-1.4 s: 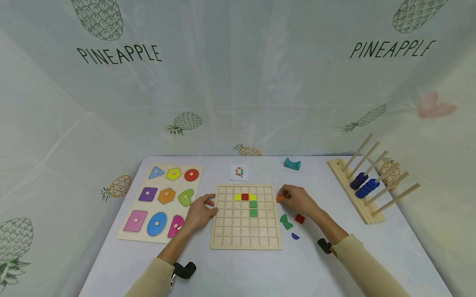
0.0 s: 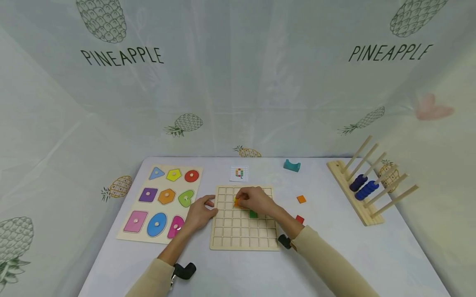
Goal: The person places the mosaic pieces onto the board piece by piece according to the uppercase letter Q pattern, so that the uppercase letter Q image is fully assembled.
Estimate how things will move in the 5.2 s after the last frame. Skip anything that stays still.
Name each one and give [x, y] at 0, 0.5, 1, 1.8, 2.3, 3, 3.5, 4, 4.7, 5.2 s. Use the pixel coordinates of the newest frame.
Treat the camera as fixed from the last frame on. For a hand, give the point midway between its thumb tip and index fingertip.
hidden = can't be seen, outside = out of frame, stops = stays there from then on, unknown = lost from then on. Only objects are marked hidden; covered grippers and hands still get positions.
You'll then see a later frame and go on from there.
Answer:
right hand: [238, 204] [237, 206] [237, 206] [235, 207] [240, 205] [293, 194] [303, 197] [303, 200] [307, 202] [298, 203]

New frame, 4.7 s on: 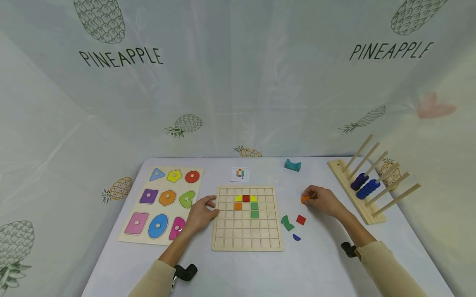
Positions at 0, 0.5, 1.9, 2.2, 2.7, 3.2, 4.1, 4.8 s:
orange square tile: [305, 199] [297, 201] [247, 206] [241, 210] [239, 213] stops
right hand: [308, 201] [299, 203] [247, 207] [241, 210] [238, 214] stops

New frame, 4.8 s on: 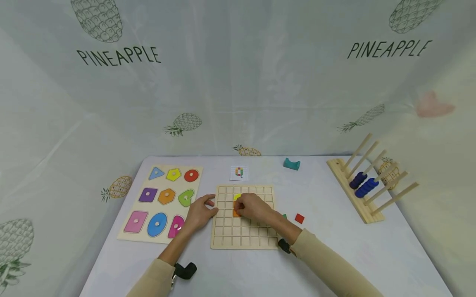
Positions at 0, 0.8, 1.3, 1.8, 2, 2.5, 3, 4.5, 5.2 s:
green quarter-circle tile: [284, 216] [284, 216] [284, 216] [282, 218] [283, 218] [283, 218] [280, 215] [251, 214] [240, 216]
right hand: [238, 215] [261, 205] [283, 220] [284, 222] [285, 222] [284, 225] [280, 220] [250, 215] [240, 218]

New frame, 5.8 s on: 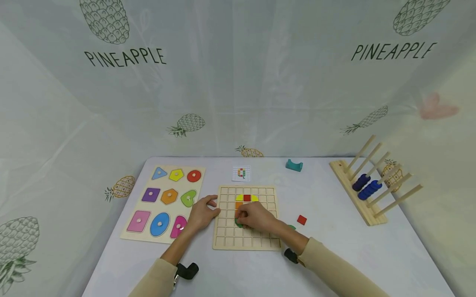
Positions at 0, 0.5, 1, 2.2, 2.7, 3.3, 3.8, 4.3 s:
right hand: [238, 225] [237, 225] [239, 226] [239, 225] [243, 223] [241, 224] [242, 226] [265, 219]

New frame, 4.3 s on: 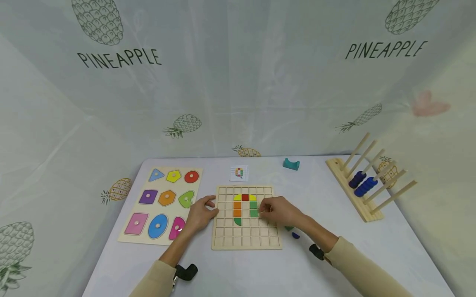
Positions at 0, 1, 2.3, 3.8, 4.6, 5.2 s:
red square tile: [299, 218] [298, 218] [285, 214] [247, 221] stops
right hand: [263, 218] [300, 221] [285, 216] [249, 222] stops

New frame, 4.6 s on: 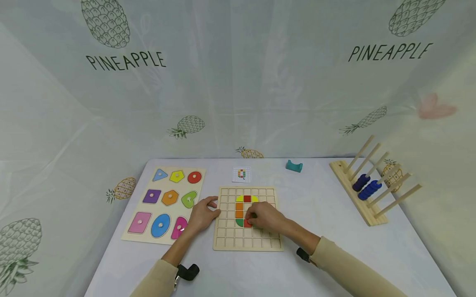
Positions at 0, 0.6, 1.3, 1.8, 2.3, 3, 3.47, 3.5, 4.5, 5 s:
green quarter-circle tile: [290, 229] [290, 229] [290, 229] [290, 229] [289, 228] [290, 229] [285, 228] [284, 228] [260, 224] [257, 224]
right hand: [248, 225] [248, 225] [276, 220] [291, 231] [290, 232] [292, 233] [287, 232] [286, 232] [263, 228] [260, 225]

